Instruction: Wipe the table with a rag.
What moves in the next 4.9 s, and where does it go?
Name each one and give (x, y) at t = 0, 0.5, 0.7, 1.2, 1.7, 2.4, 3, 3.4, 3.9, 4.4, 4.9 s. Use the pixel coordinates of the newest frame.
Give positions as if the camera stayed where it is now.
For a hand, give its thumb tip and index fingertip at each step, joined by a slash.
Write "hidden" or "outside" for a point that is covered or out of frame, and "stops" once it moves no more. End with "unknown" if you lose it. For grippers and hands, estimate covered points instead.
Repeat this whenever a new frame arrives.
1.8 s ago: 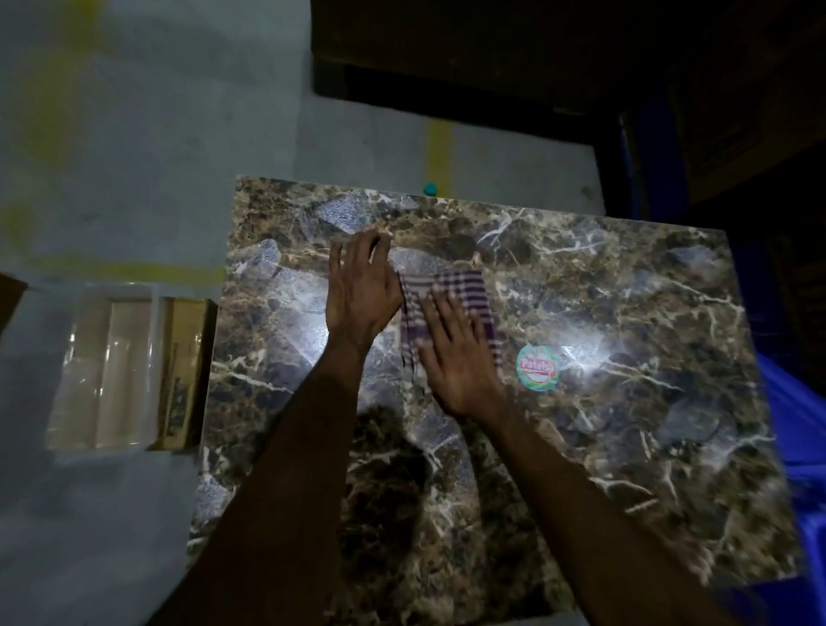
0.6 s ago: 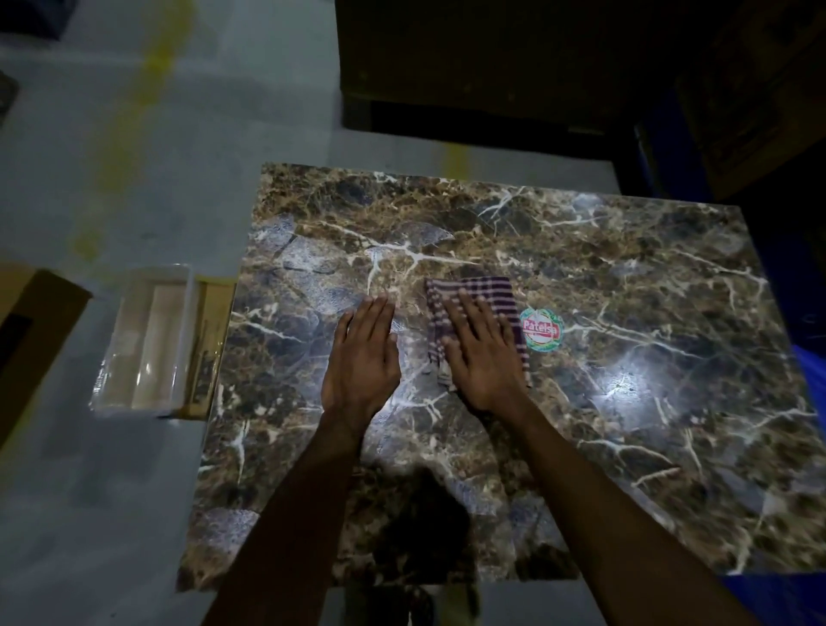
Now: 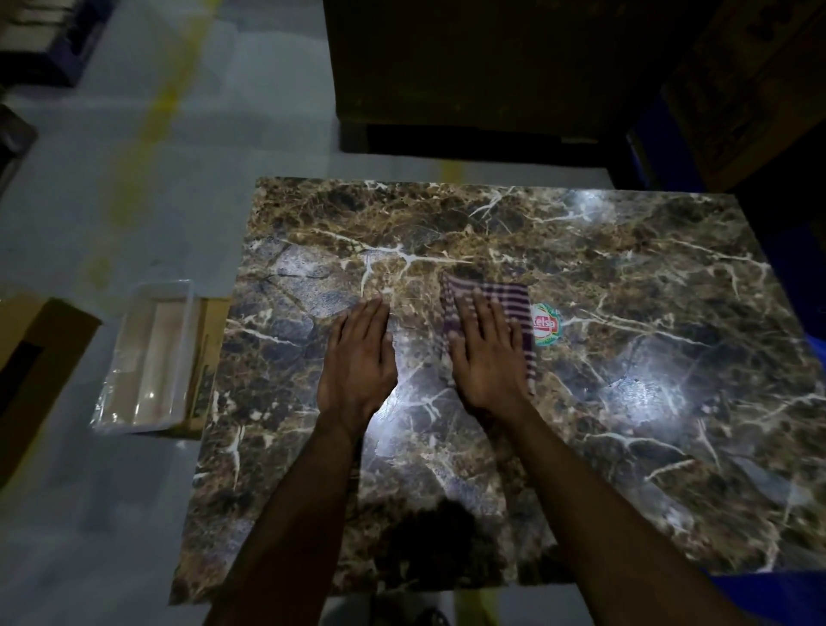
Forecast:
purple and white checkered rag: (489, 332) (493, 358) (473, 349) (496, 402) (495, 433) (481, 493) (489, 525) (479, 527) (521, 512) (537, 494) (554, 465)
left hand: (386, 334)/(381, 303) (386, 334)/(381, 303) (388, 338)/(384, 307) (394, 422)/(390, 384) (402, 465)/(398, 417) (406, 463)/(400, 418) (407, 462)/(401, 419) (406, 463)/(402, 420) (454, 487)/(451, 437) (457, 482)/(457, 432) (476, 439)/(454, 429)
right hand: (458, 333)/(466, 296) (465, 367)/(468, 326) (441, 352)/(450, 315) (460, 401)/(471, 360) (462, 433)/(470, 389) (453, 514)/(450, 460) (461, 548)/(455, 491) (447, 541)/(451, 484) (492, 521)/(496, 465) (508, 502)/(514, 450) (526, 468)/(533, 420)

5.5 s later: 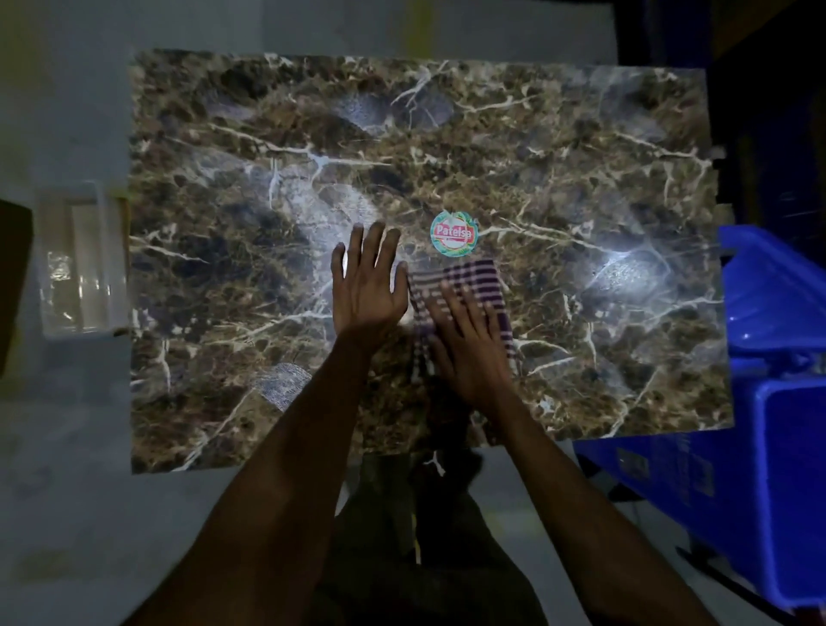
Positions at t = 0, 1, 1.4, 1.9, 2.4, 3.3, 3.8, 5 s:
purple and white checkered rag: (461, 319) (455, 276) (461, 235) (474, 212) (480, 207) (474, 250) (478, 249) (449, 129)
left hand: (397, 265)/(389, 235) (400, 259)/(389, 228) (402, 259)/(390, 226) (401, 258)/(390, 225) (402, 258)/(390, 225) (398, 261)/(392, 228) (383, 225)/(387, 204) (373, 145)/(371, 104)
right hand: (436, 334)/(436, 294) (432, 290)/(435, 249) (435, 240)/(442, 203) (446, 219)/(454, 180) (450, 207)/(460, 169) (449, 261)/(447, 222) (452, 257)/(453, 218) (419, 131)/(424, 91)

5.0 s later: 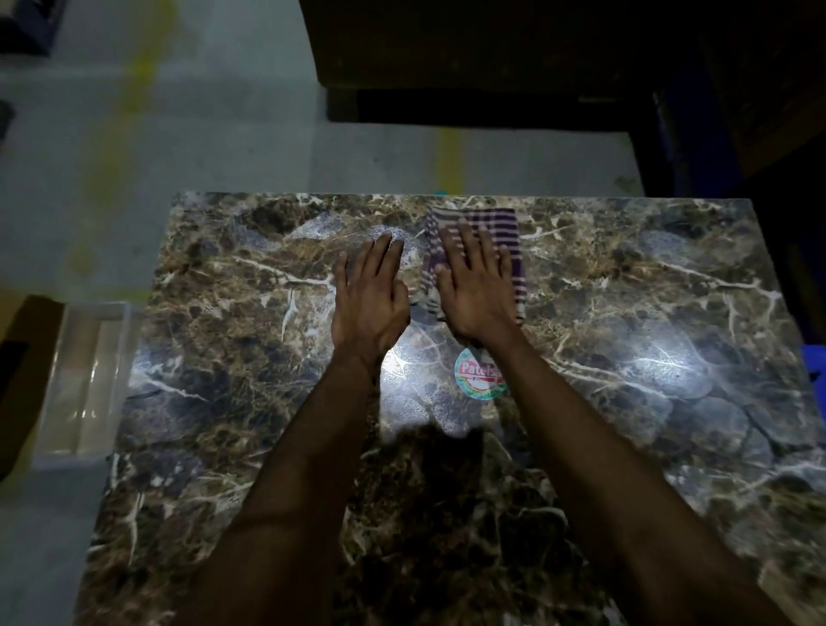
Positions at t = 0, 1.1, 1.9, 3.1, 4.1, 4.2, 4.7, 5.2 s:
purple and white checkered rag: (475, 263) (471, 248) (488, 271) (490, 263) (473, 259) (505, 262) (535, 266) (537, 271)
left hand: (394, 279)/(394, 240) (395, 279)/(394, 241) (397, 278)/(396, 243) (396, 281)/(396, 242) (408, 282)/(404, 241) (409, 285)/(406, 246) (456, 272)/(445, 241) (461, 269)/(450, 236)
right hand: (444, 265)/(449, 228) (438, 248)/(442, 211) (460, 278)/(458, 241) (467, 274)/(468, 238) (452, 272)/(447, 235) (482, 270)/(476, 235) (512, 279)/(502, 244) (513, 285)/(502, 250)

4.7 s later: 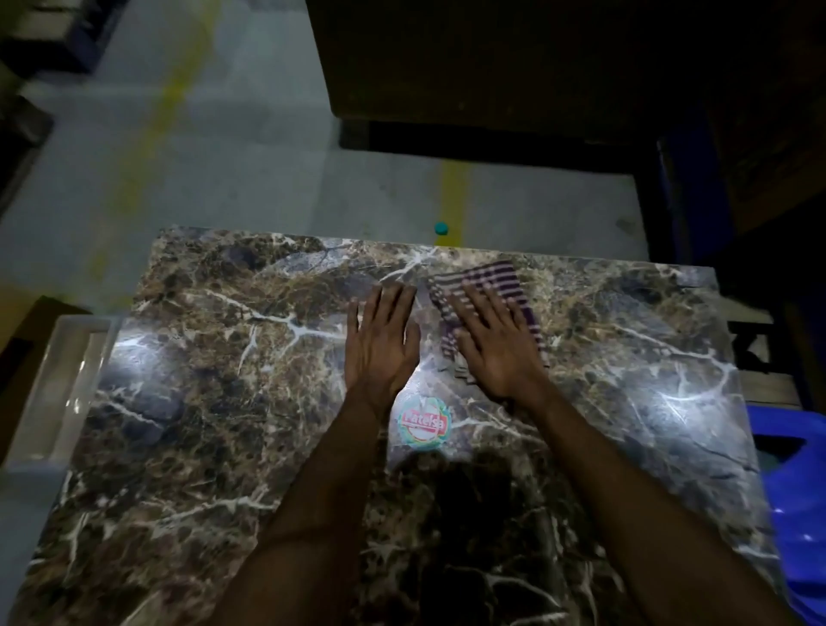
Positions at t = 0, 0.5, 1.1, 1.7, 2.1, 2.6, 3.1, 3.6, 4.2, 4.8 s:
purple and white checkered rag: (487, 320) (487, 325) (506, 365) (526, 398) (504, 445) (488, 494) (482, 519) (488, 571) (478, 618) outside
left hand: (409, 320)/(403, 289) (414, 318)/(408, 284) (407, 332)/(403, 304) (416, 431)/(407, 391) (413, 427)/(408, 390) (413, 430)/(406, 395) (414, 441)/(414, 412) (414, 563)/(411, 515) (410, 605)/(405, 554) (413, 602)/(410, 555)
right hand: (462, 331)/(457, 295) (462, 338)/(456, 301) (482, 378)/(475, 341) (499, 410)/(495, 368) (477, 463)/(471, 416) (460, 505)/(454, 456) (449, 530)/(451, 479) (454, 581)/(454, 523) (445, 625)/(445, 570) outside

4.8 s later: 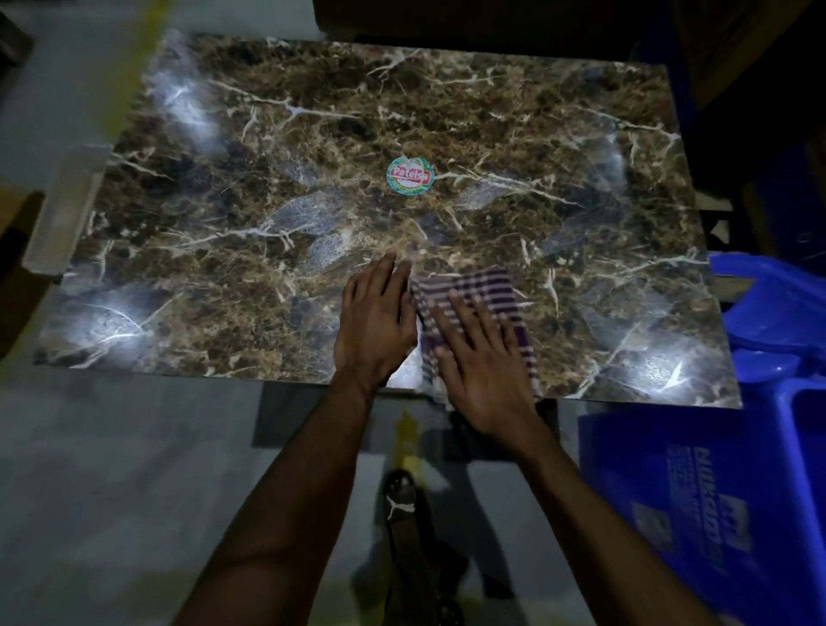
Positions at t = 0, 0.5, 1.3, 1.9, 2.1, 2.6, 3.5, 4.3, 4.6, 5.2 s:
purple and white checkered rag: (475, 338) (480, 338) (509, 308) (524, 308) (513, 347) (502, 321) (567, 358) (569, 318) (613, 348) (622, 342)
left hand: (405, 292)/(401, 262) (405, 294)/(402, 266) (418, 299)/(416, 272) (442, 322)/(433, 283) (446, 325)/(436, 283) (444, 324)/(435, 281) (445, 320)/(435, 278) (488, 316)/(468, 271) stops
right hand: (445, 349)/(443, 305) (452, 350)/(449, 308) (475, 303)/(486, 264) (489, 305)/(500, 267) (485, 355)/(486, 311) (472, 327)/(477, 286) (536, 360)/(540, 318) (540, 320)/(546, 277) (586, 355)/(585, 312) (595, 348)/(593, 306)

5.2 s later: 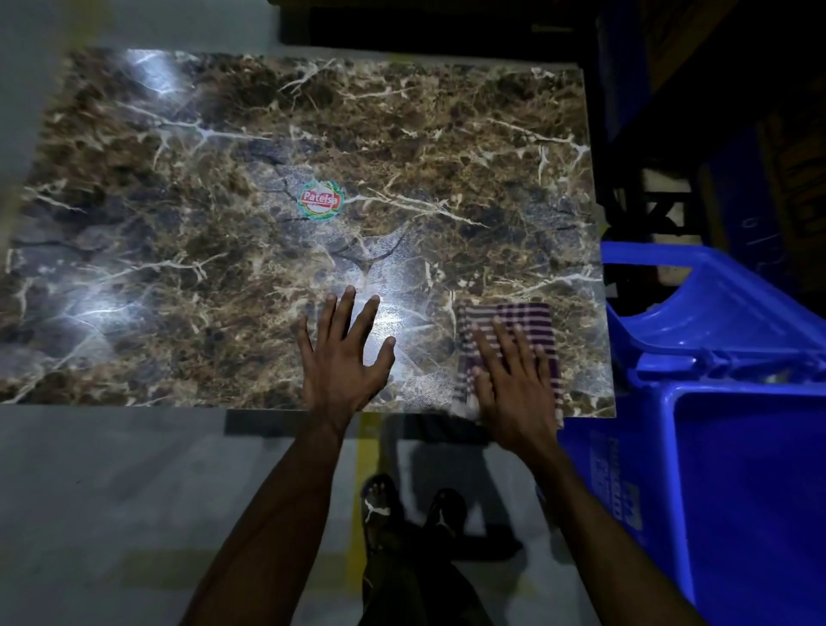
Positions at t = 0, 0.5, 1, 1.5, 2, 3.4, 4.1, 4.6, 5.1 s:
purple and white checkered rag: (507, 363) (481, 372) (491, 371) (524, 337) (564, 340) (586, 375) (554, 259) (568, 235) (575, 252)
left hand: (388, 341)/(371, 299) (389, 342)/(386, 305) (409, 347)/(414, 316) (439, 345)/(428, 309) (442, 347)/(431, 311) (442, 347)/(432, 308) (442, 347)/(433, 305) (441, 346)/(430, 303) (427, 287)/(423, 278)
right hand: (483, 368)/(486, 328) (456, 384)/(456, 343) (466, 380)/(467, 338) (494, 337)/(504, 299) (535, 336)/(548, 299) (557, 374)/(573, 338) (525, 254)/(539, 222) (537, 232)/(550, 207) (546, 253)/(553, 222)

